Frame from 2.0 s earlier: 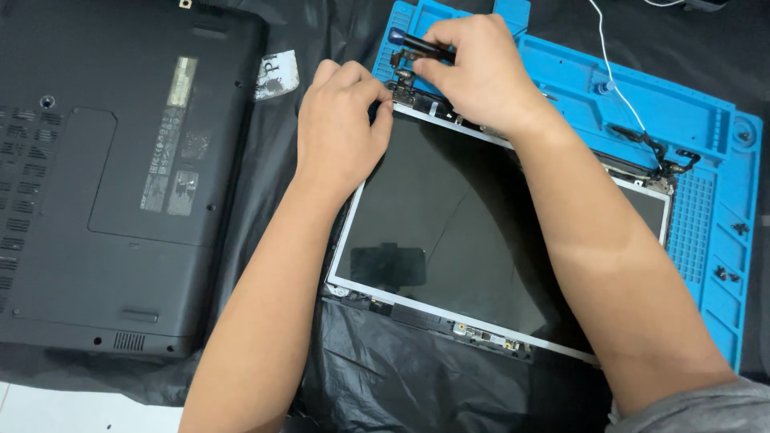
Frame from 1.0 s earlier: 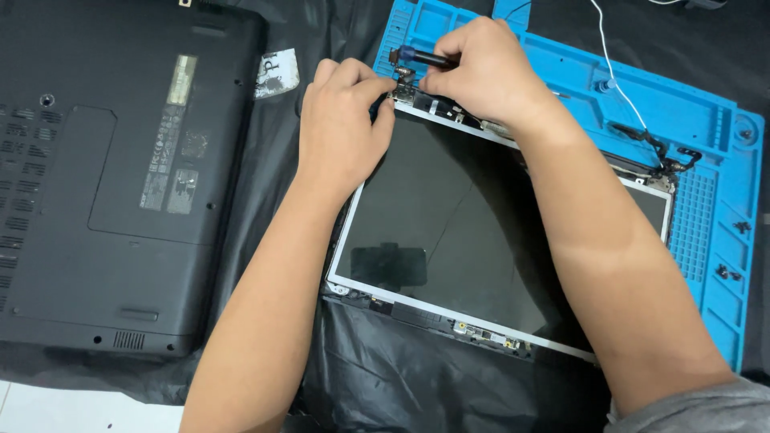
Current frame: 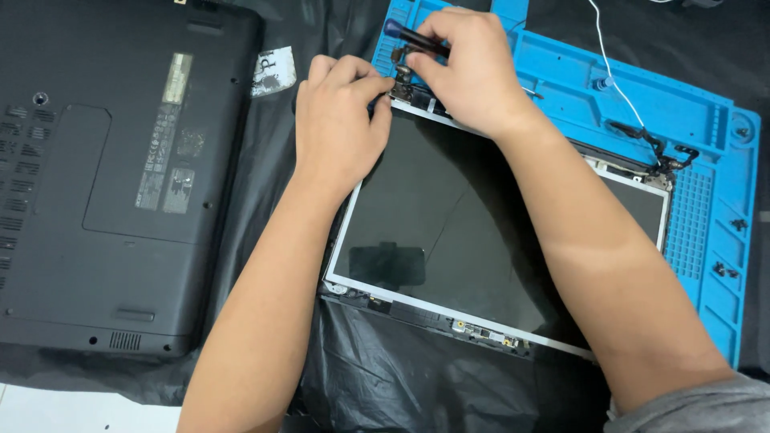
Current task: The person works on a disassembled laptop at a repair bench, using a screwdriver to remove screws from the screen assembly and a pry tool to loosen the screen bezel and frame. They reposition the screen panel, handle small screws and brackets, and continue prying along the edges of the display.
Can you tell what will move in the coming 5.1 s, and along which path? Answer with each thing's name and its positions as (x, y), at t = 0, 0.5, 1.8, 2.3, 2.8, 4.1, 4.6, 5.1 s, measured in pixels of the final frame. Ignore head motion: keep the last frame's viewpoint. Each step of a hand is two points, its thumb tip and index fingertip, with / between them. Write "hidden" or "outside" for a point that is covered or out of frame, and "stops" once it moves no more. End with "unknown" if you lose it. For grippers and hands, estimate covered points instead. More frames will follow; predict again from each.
black precision screwdriver with blue cap and tape: (445, 51) (449, 66) (443, 57) (443, 58) (457, 27) (449, 55) (440, 68) (444, 70)
metal hinge bracket: (402, 72) (402, 73) (375, 60) (375, 58) (391, 61) (399, 77) stops
left hand: (387, 100)/(393, 85) (386, 97)/(382, 85) (362, 83)/(371, 72) (362, 84)/(373, 76) (373, 92)/(381, 79) (376, 114)/(383, 96) (368, 124)/(380, 101) (378, 121)/(392, 94)
right hand: (414, 62)/(424, 49) (421, 87)/(423, 74) (412, 69)/(433, 69) (421, 80)/(434, 70) (414, 44)/(420, 33) (408, 76)/(424, 63) (400, 98)/(403, 59) (409, 101)/(423, 80)

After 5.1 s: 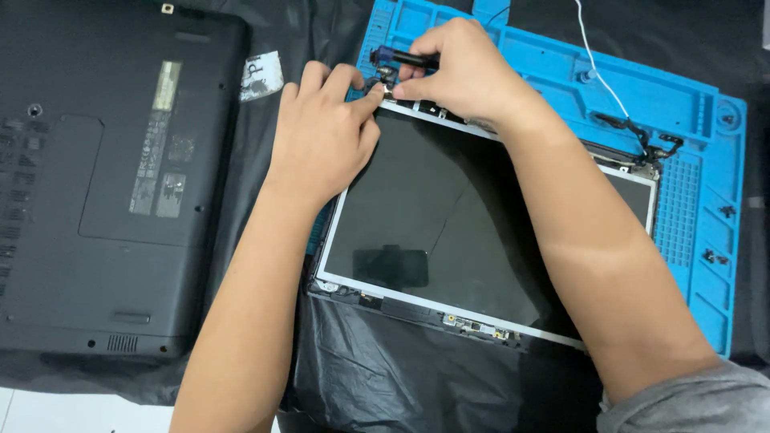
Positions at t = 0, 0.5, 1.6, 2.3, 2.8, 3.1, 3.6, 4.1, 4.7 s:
black precision screwdriver with blue cap and tape: (433, 63) (428, 57) (428, 64) (430, 52) (583, 121) (699, 173) outside outside outside
left hand: (369, 117)/(381, 89) (388, 127)/(370, 97) (356, 106)/(365, 89) (365, 109)/(376, 89) (375, 108)/(381, 98) (376, 112)/(382, 100) (347, 127)/(354, 110) (678, 237)/(688, 232) (694, 216)/(702, 216)
right hand: (400, 96)/(414, 74) (396, 74)/(411, 63) (393, 97)/(418, 78) (391, 92)/(414, 66) unknown

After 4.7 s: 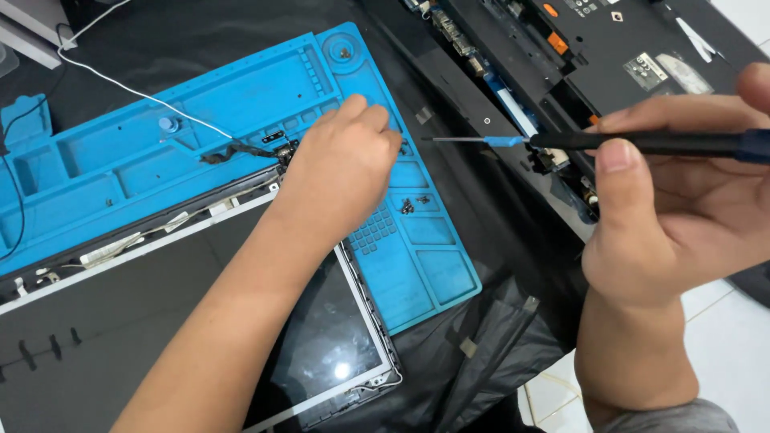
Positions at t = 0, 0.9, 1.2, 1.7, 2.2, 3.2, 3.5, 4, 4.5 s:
black precision screwdriver with blue cap and tape: (596, 141) (574, 134) (574, 136) (592, 150) (565, 200) (511, 250) (237, 256) outside outside
tiny black screw: hidden hidden hidden (395, 138) (370, 240) (338, 303) hidden hidden hidden
left hand: (376, 159)/(383, 153) (388, 155)/(387, 154) (376, 157)/(387, 154) (390, 145)/(386, 141) (358, 242)/(352, 232) (334, 318)/(322, 301) (87, 400)/(40, 381) (23, 378)/outside (74, 362)/outside
right hand: (611, 129)/(672, 94) (524, 155)/(554, 136) (578, 145)/(647, 101) (621, 157)/(740, 88) (640, 192)/(637, 169) (561, 261)/(573, 227) unknown

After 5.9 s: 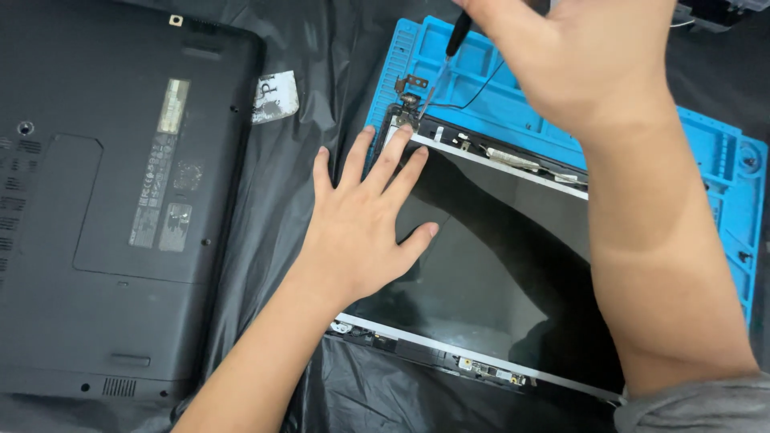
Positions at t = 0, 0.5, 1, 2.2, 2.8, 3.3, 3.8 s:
black precision screwdriver with blue cap and tape: hidden (466, 23) (478, 27) (476, 53) (463, 44) (636, 39) outside
left hand: (431, 228)/(418, 152) (431, 228)/(418, 151) (431, 229)/(419, 149) (433, 232)/(422, 153) (432, 230)/(421, 151) (430, 228)/(425, 146) (449, 229)/(454, 160)

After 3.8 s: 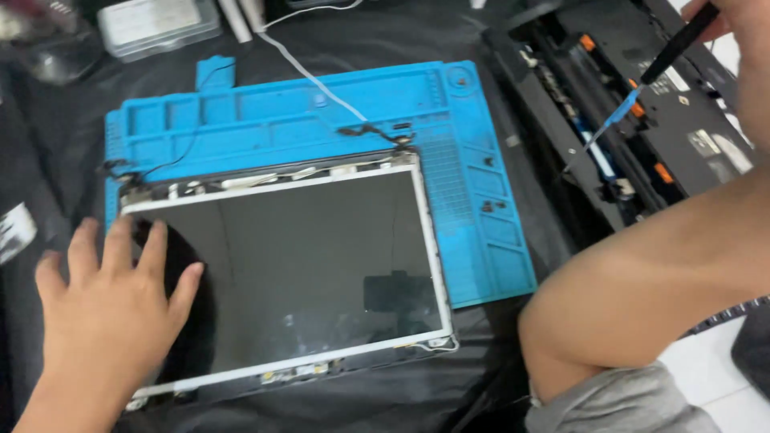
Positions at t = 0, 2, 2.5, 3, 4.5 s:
black precision screwdriver with blue cap and tape: (668, 55) hidden hidden (422, 83) (321, 193)
tiny black screw: hidden hidden (467, 177) (314, 267) (225, 309)
left hand: (196, 269)/(155, 215) (479, 159)/(478, 159) (454, 179)/(458, 180) (291, 273)/(283, 257) (215, 317)/(212, 306)

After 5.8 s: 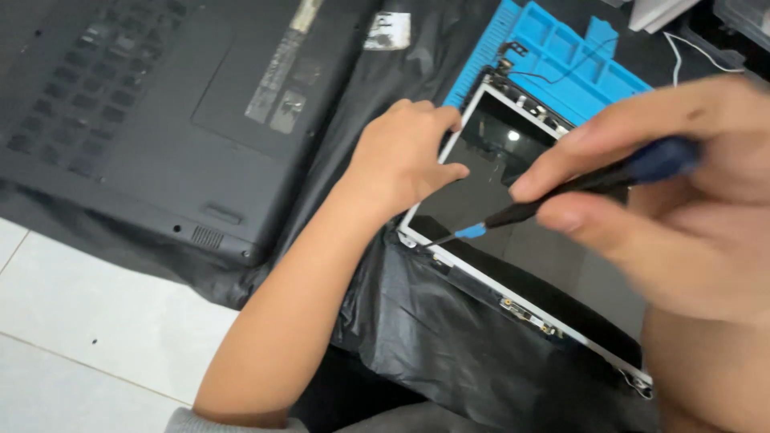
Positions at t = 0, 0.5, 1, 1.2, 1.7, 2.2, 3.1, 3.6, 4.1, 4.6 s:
black precision screwdriver with blue cap and tape: (547, 201) (483, 195) (479, 204) (487, 199) (490, 191) (481, 213) (487, 193) (483, 181) (469, 193) (472, 190)
tiny black screw: (417, 249) (387, 238) (396, 236) (410, 230) (430, 215) hidden hidden hidden hidden hidden
left hand: (460, 171)/(451, 130) (454, 176)/(447, 132) (441, 185)/(443, 147) (394, 221)/(399, 212) (388, 250)/(395, 222) (392, 257)/(400, 225) stops
right hand: (572, 189)/(590, 136) (497, 180)/(516, 135) (493, 196)/(497, 136) (489, 190)/(498, 121) (487, 192)/(476, 125) (450, 237)/(445, 150) (449, 206)/(459, 131) (463, 208)/(477, 127) (466, 206)/(466, 131) (467, 206)/(459, 127)

